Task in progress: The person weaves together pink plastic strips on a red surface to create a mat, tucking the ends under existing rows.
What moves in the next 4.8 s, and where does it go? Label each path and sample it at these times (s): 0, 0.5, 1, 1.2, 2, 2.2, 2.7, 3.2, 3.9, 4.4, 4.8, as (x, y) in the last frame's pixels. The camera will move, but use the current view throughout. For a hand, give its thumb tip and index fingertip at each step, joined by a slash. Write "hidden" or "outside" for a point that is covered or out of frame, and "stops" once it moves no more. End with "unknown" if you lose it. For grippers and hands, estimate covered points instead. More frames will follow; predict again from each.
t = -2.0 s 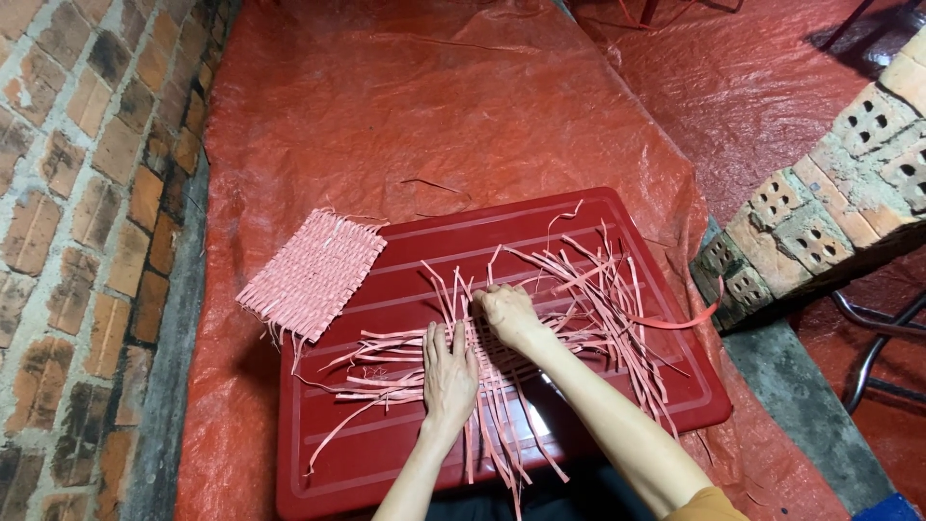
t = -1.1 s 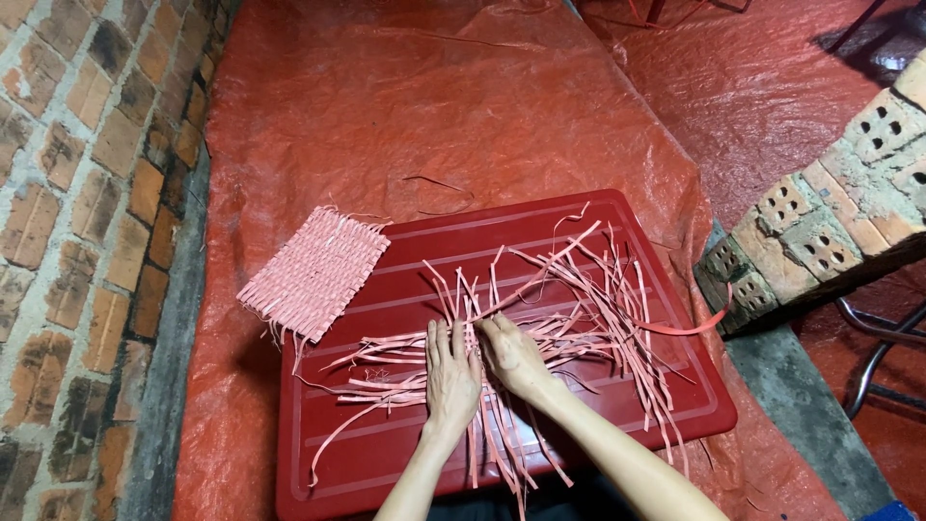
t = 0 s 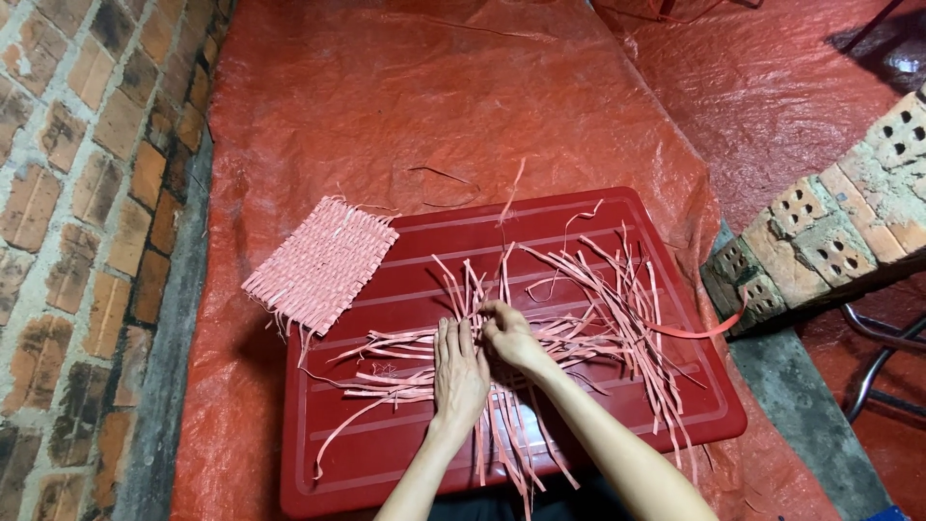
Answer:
long pink plastic weaving strip: (501, 268) (481, 276) (482, 265) (480, 256) (510, 272) (512, 271) (514, 280) (548, 320) (547, 316) (545, 308) (546, 306)
right hand: (485, 327)/(474, 312) (485, 317)/(471, 300) (482, 312)/(482, 291) (483, 308)/(480, 296) (491, 329)/(479, 318) (493, 326)/(476, 308) (492, 330)/(485, 318) (488, 336)/(488, 330) stops

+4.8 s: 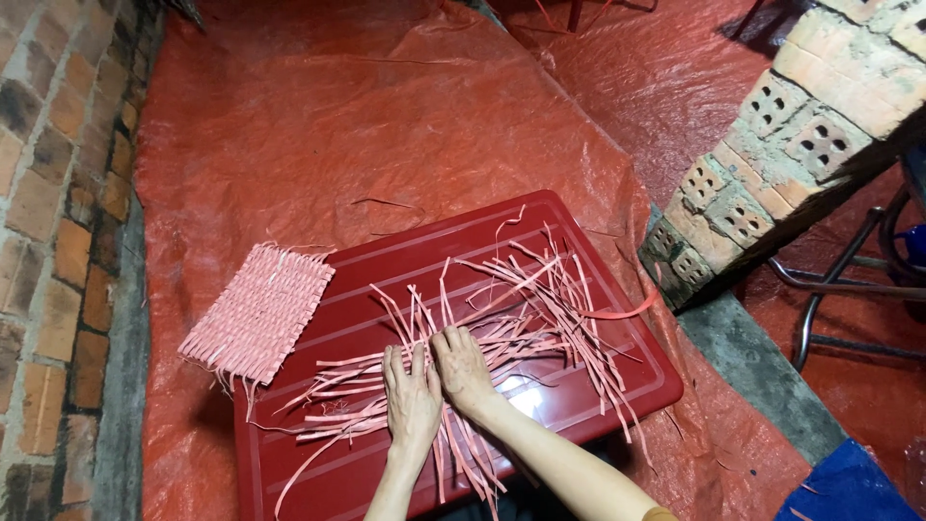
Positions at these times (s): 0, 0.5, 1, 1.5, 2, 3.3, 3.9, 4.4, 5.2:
long pink plastic weaving strip: (483, 311) (481, 308) (476, 308) (473, 304) (467, 303) (413, 296) (414, 290) (430, 342) (440, 286)
right hand: (434, 356)/(433, 344) (433, 357)/(434, 345) (437, 357)/(437, 347) (436, 362)/(439, 353) (459, 324)/(447, 322) (436, 320)/(432, 311) (432, 313)/(427, 296) (435, 335)/(435, 324) (444, 333)/(424, 311)

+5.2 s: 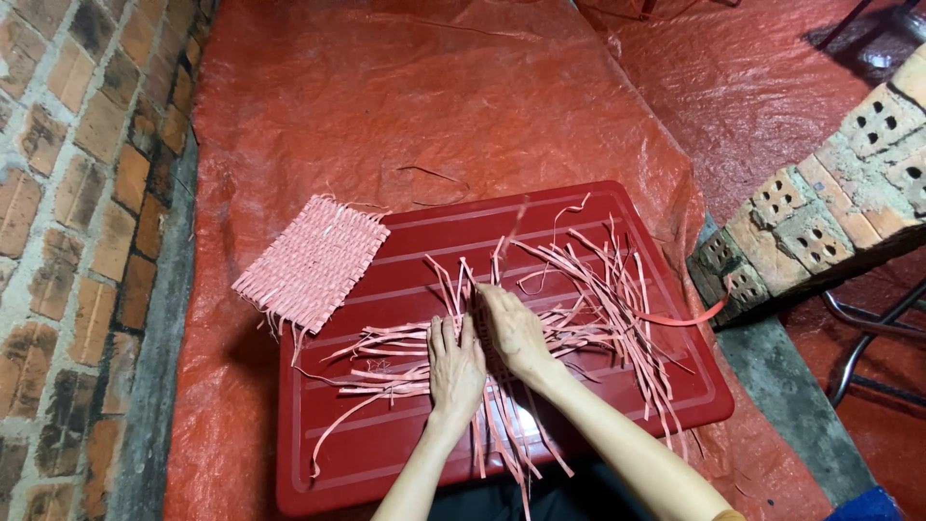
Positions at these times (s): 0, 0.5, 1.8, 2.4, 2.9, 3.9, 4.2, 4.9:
long pink plastic weaving strip: (499, 265) (534, 290) (541, 289) (521, 286) (515, 279) (525, 276) (527, 282) (536, 294)
right hand: (496, 314)/(479, 289) (490, 308)/(491, 309) (499, 310)/(492, 305) (508, 325)/(493, 319) (491, 311)/(492, 287) (494, 309)/(497, 307) (496, 311)/(500, 316) (508, 332)/(496, 301)

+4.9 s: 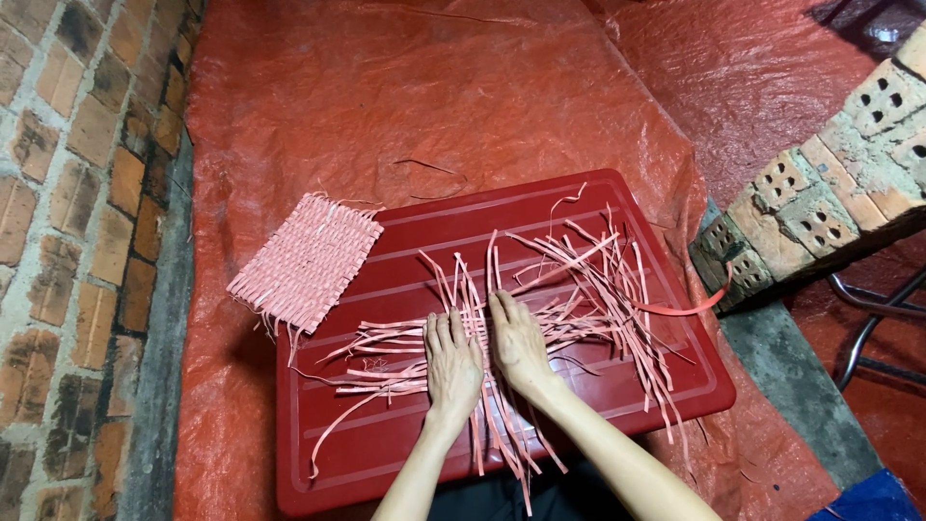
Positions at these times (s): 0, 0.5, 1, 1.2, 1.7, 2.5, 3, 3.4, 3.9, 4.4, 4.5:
right hand: (503, 329)/(490, 298) (518, 353)/(515, 325) (503, 355)/(505, 330) (499, 357)/(504, 333) (518, 356)/(510, 327) (500, 359)/(499, 334) (502, 357)/(499, 323) (501, 358)/(499, 325) stops

